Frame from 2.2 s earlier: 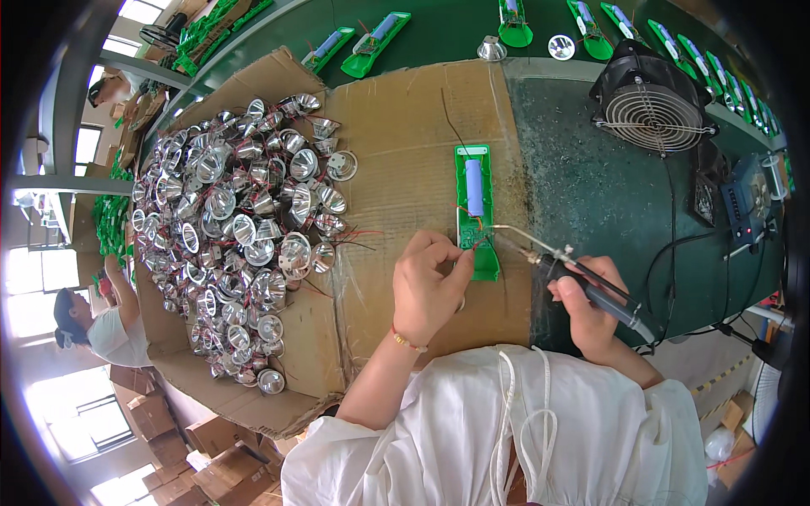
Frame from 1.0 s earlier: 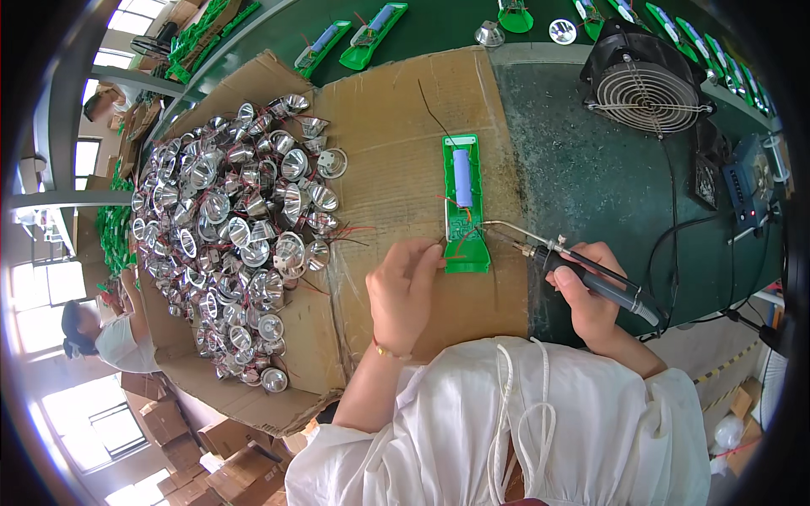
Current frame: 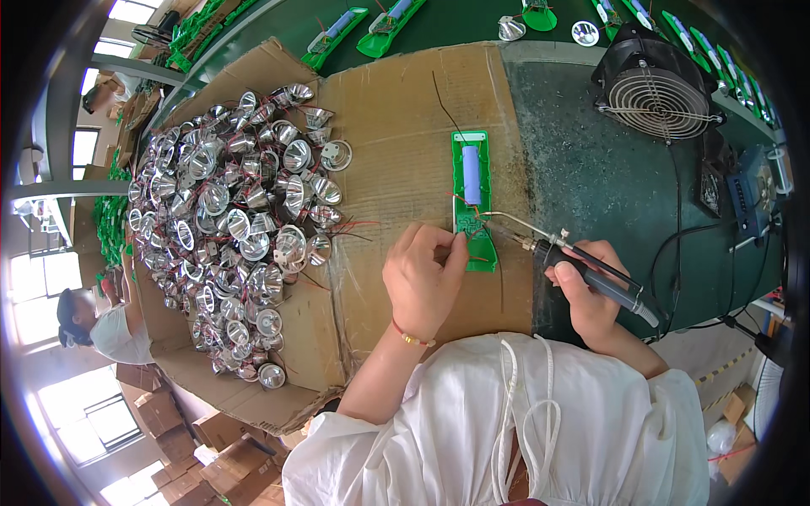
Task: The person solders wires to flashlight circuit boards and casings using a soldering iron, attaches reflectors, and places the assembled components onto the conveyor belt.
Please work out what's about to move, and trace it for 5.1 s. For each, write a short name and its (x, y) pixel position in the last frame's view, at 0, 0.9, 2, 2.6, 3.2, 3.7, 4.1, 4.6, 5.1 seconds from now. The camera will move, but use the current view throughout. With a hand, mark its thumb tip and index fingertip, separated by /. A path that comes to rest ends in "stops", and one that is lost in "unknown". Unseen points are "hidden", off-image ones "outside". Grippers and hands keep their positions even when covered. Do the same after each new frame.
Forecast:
soldering iron: (590, 277) (594, 278) (591, 286) (591, 285) (618, 265) (617, 258) (620, 250) (617, 260) (618, 257)
green flashlight casing with battery: (391, 24) (391, 24) (391, 24) (391, 24) (391, 24) (447, 5) (455, 110) (463, 194) (463, 194)
silver reflector with wires: (335, 154) (335, 154) (335, 154) (335, 154) (335, 154) (335, 154) (335, 154) (339, 154) (384, 212)
left hand: (458, 235)/(449, 245) (469, 245)/(461, 241) (468, 251)/(461, 250) (469, 249)/(461, 252) (454, 249)/(445, 253) (442, 16)/(406, 14) (476, 159)/(438, 144) (345, 153)/(330, 149) (407, 209)/(385, 203)
right hand: (559, 265)/(567, 252) (561, 267)/(570, 255) (555, 274)/(564, 262) (560, 274)/(568, 263) (594, 254)/(601, 244) (587, 240)/(596, 234) stops

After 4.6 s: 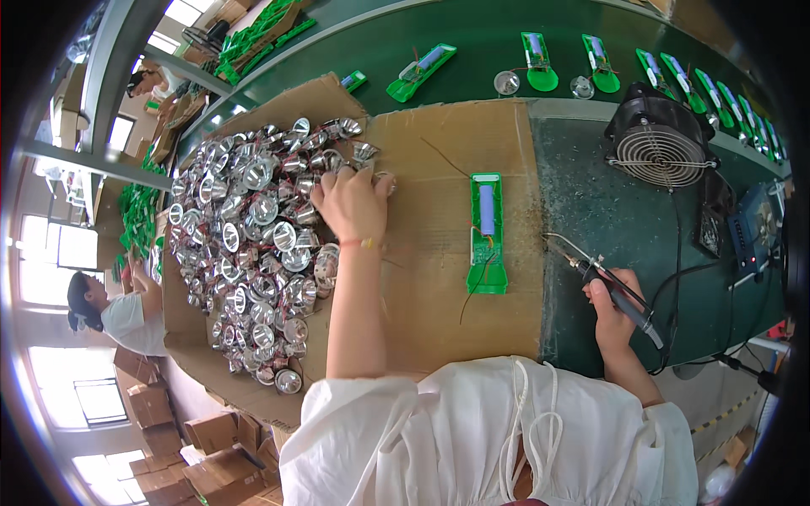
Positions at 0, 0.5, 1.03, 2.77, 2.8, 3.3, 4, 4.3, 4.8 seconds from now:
soldering iron: (620, 296) (622, 293) (592, 304) (595, 304) (595, 304) (592, 309) (600, 306) (606, 303) (614, 292)
green flashlight casing with battery: (487, 233) (487, 233) (487, 233) (482, 230) (483, 229) (492, 229) (492, 229) (492, 229) (523, 94)
silver reflector with wires: (383, 183) (418, 237) (461, 306) hidden hidden hidden hidden hidden (513, 142)
left hand: (390, 183)/(376, 178) (439, 240)/(420, 232) (470, 259)/(463, 262) (464, 270)/(465, 265) (467, 270)/(465, 264) (480, 268)/(473, 267) (484, 267)/(477, 267) (482, 266)/(475, 266) (497, 115)/(487, 118)
right hand: (597, 277)/(601, 273) (599, 277)/(604, 271) (563, 295)/(572, 282) (568, 292)/(576, 285) (568, 292)/(576, 285) (562, 298)/(571, 291) (577, 290)/(582, 284) (580, 289)/(587, 282) (589, 275)/(596, 273)

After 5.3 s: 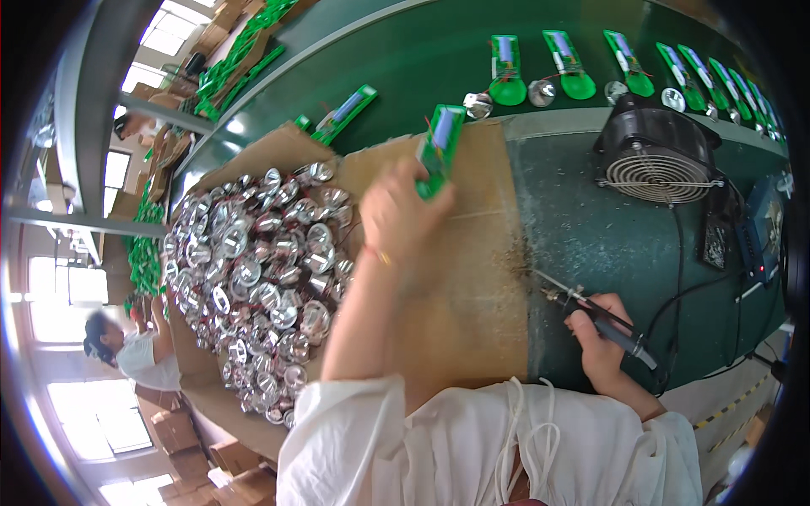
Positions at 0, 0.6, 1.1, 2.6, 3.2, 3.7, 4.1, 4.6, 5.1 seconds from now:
soldering iron: (605, 326) (604, 321) (604, 336) (584, 342) (566, 337) (566, 329) (587, 335) (603, 319) (601, 318)
green flashlight casing with battery: (438, 151) (459, 264) (459, 264) (459, 264) (459, 264) (459, 264) (459, 264) (463, 127) (473, 91)
green flashlight casing with battery: (344, 114) (344, 114) (344, 114) (344, 114) (344, 114) (344, 114) (344, 114) (344, 114) (382, 116)
silver reflector with wires: hidden (347, 305) hidden (465, 344) (465, 344) (465, 344) (465, 344) (460, 188) (457, 122)
left hand: (448, 188)/(420, 175) (353, 305)/(346, 295) (388, 302)/(385, 303) (464, 331)/(453, 318) (457, 303)/(449, 308) unknown
right hand: (574, 312)/(582, 306) (579, 305)/(586, 299) (577, 321)/(583, 314) (553, 328)/(561, 317) (526, 328)/(540, 318) (531, 319)/(541, 311) (557, 318)/(565, 308) (572, 302)/(583, 297) (570, 304)/(581, 299)

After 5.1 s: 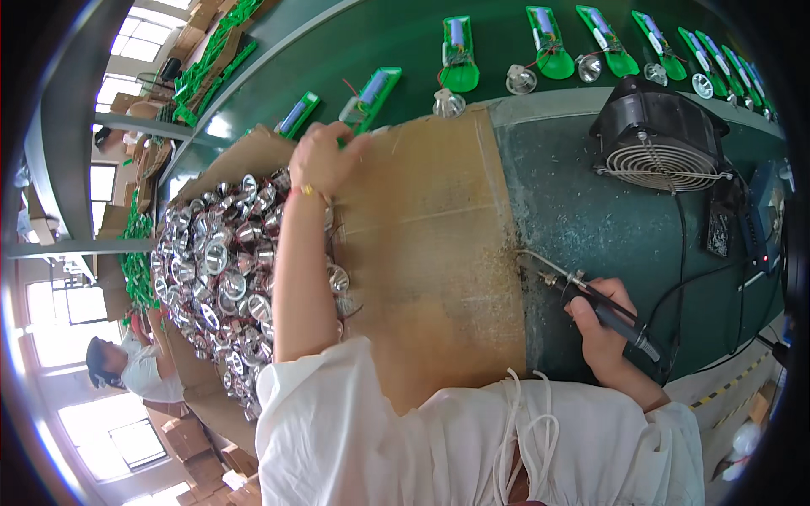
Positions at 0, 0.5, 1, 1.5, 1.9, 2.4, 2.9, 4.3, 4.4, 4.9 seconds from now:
soldering iron: (605, 314) (615, 313) (596, 347) (564, 345) (561, 342) (569, 344) hidden (602, 319) stops
green flashlight casing with battery: (368, 104) (431, 40) stops
green flashlight casing with battery: (297, 115) (297, 115) (297, 115) (297, 115) (297, 115) (297, 115) (297, 115) (333, 91) (332, 82) (451, 287)
silver reflector with wires: hidden hidden (429, 373) hidden hidden hidden hidden (391, 68) stops
left hand: (364, 145)/(345, 138) (370, 313)/(356, 305) (426, 319)/(425, 318) (441, 306)/(436, 307) (442, 303)/(436, 305) (440, 306)/(434, 308) (440, 307)/(435, 310) (329, 113)/(316, 94) (333, 103)/(318, 89) (456, 275)/(410, 229)
right hand: (573, 299)/(584, 294) (584, 291)/(589, 282) (558, 329)/(568, 316) (527, 332)/(538, 322) (525, 331)/(535, 321) (531, 328)/(541, 317) unknown

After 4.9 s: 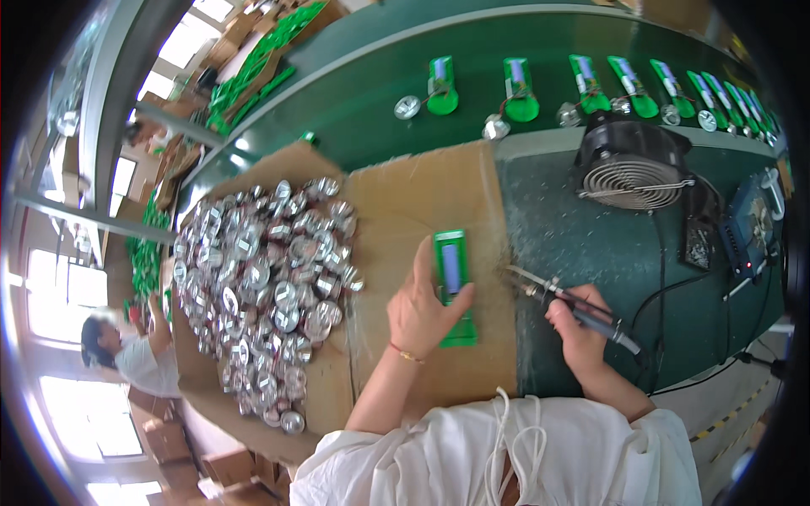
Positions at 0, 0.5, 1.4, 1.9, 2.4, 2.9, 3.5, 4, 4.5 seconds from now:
soldering iron: (587, 319) (585, 316) (587, 324) (577, 353) (566, 366) (558, 365) (564, 365) (554, 362) (555, 363)
green flashlight casing with battery: (453, 287) (458, 305) stops
silver reflector with wires: hidden hidden (354, 298) (452, 377) (458, 378) (457, 378) (455, 375) stops
left hand: (459, 283)/(422, 241) (353, 303)/(348, 292) (363, 300)/(359, 298) (448, 339)/(444, 332) (453, 343)/(449, 344) (453, 341)/(448, 343) (447, 341)/(442, 343) stops
right hand: (555, 303)/(561, 301) (558, 301)/(564, 299) (556, 307)/(562, 303) (544, 341)/(554, 332) (530, 357)/(541, 348) (523, 354)/(534, 346) (532, 352)/(541, 344) (519, 354)/(530, 346) (521, 353)/(530, 344)

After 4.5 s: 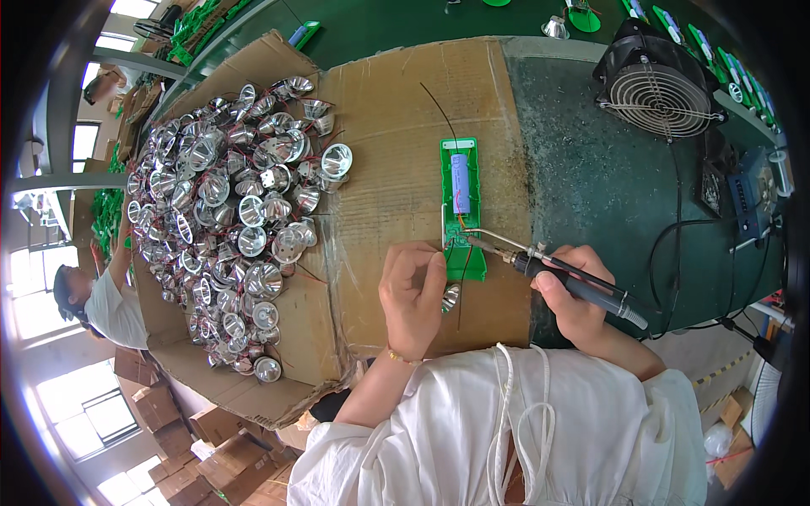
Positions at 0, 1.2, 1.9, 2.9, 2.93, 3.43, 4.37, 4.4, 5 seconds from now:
soldering iron: (580, 287) (582, 293) (600, 285) (628, 264) (628, 263) (629, 248) (633, 240) (632, 241) (608, 297)
green flashlight casing with battery: (305, 34) (305, 34) (305, 34) (320, 30) (321, 27) (480, 153) (488, 197) stops
silver reflector with wires: (449, 299) (458, 307) (458, 308) (465, 20) stops
silver reflector with wires: (335, 161) (335, 161) (335, 161) (335, 161) (335, 161) (335, 161) (448, 181) stops
left hand: (439, 256)/(434, 258) (451, 264)/(445, 264) (450, 262)/(444, 263) (315, 44)/(307, 36) (315, 41)/(308, 35) (501, 185)/(439, 115) (413, 207)/(409, 194) (410, 206)/(406, 195) (463, 245)/(458, 245)
right hand: (540, 272)/(549, 263) (543, 280)/(553, 273) (568, 268)/(575, 260) (597, 251)/(610, 245) (598, 252)/(611, 245) (605, 229)/(608, 225) (612, 217)/(609, 212) (611, 217)/(609, 213) (575, 284)/(587, 273)

